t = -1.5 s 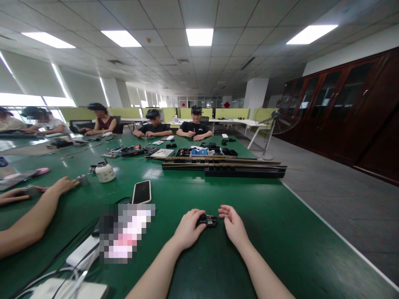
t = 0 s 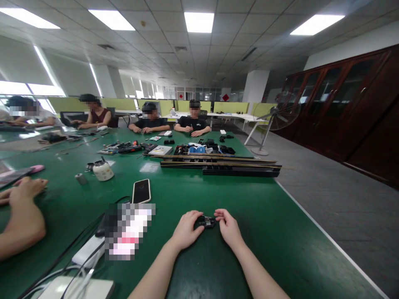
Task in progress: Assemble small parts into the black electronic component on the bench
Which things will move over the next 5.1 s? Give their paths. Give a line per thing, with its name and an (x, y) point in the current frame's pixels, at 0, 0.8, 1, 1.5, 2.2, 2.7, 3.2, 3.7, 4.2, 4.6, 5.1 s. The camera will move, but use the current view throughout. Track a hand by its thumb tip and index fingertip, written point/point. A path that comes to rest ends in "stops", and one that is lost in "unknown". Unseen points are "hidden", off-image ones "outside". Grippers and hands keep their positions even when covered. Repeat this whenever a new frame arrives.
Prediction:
small circuit board part: (209, 222) (210, 220) (210, 222) (210, 220) (217, 216) (219, 213) (222, 211) (222, 210) (222, 211) (222, 211) (217, 214)
right hand: (221, 220)/(215, 213) (212, 225)/(209, 218) (210, 229)/(208, 221) (211, 225)/(210, 219) (216, 217)/(216, 214) (218, 215)/(220, 211) (222, 212)/(223, 209) (222, 213)/(223, 208) (221, 213)/(223, 209) (221, 213)/(223, 209) (217, 216)/(217, 211)

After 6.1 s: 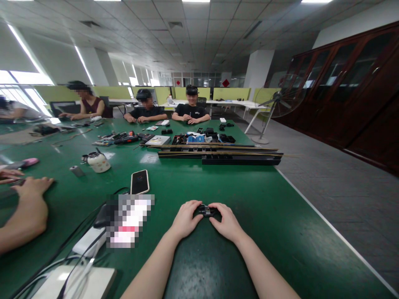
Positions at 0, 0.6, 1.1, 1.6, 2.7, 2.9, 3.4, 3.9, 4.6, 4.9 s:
right hand: (213, 219)/(207, 207) (221, 207)/(216, 204) (221, 207)/(215, 206) (220, 208)/(215, 207) (220, 208)/(214, 207) (220, 208)/(214, 207) (220, 207)/(215, 207) (217, 209)/(212, 206) (210, 219)/(208, 212) (210, 218)/(208, 212)

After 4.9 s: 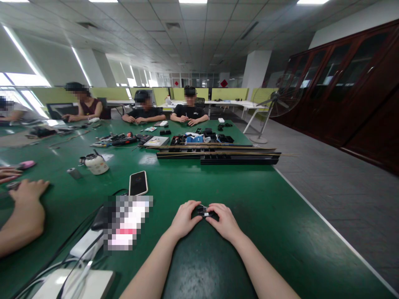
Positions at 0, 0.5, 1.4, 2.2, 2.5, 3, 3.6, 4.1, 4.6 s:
small circuit board part: (206, 212) (207, 212) (213, 208) (216, 204) stops
right hand: (207, 218)/(206, 212) (208, 219)/(205, 213) (213, 210)/(212, 206) (216, 206)/(215, 201) (217, 205)/(217, 201) stops

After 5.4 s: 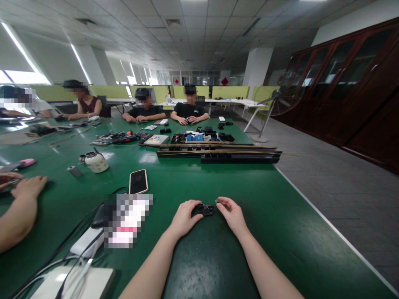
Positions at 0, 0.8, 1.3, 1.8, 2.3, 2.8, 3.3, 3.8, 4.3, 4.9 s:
small circuit board part: (218, 202) (208, 210) stops
right hand: (217, 203)/(217, 199) (209, 215)/(205, 209) (212, 216)/(208, 203) (211, 214)/(208, 203) (211, 213)/(209, 203) (211, 212)/(209, 203) (211, 212)/(210, 203) (211, 213)/(210, 203) (209, 215)/(207, 207) (209, 214)/(207, 209)

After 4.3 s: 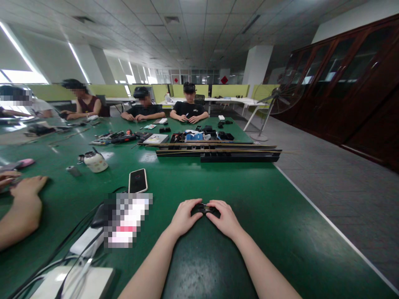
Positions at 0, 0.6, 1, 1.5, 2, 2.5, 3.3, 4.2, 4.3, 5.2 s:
small circuit board part: (207, 208) (208, 208) (212, 206) (217, 202) (218, 199) (219, 199) (219, 199) (217, 201) (217, 201) (207, 210)
right hand: (208, 214)/(206, 206) (208, 213)/(207, 208) (212, 208)/(211, 204) (216, 203)/(217, 200) (218, 201)/(219, 196) (217, 201)/(219, 197) (218, 201)/(219, 197) (216, 203)/(217, 198) (216, 203)/(216, 198) (208, 215)/(205, 209)

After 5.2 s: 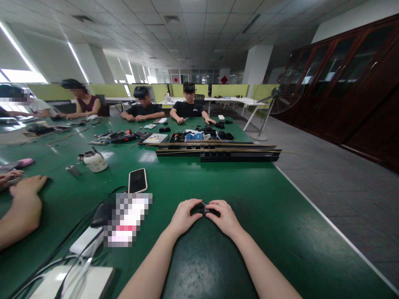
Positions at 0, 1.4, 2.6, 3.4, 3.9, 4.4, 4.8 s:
right hand: (207, 214)/(205, 208) (212, 214)/(207, 203) (220, 209)/(213, 202) stops

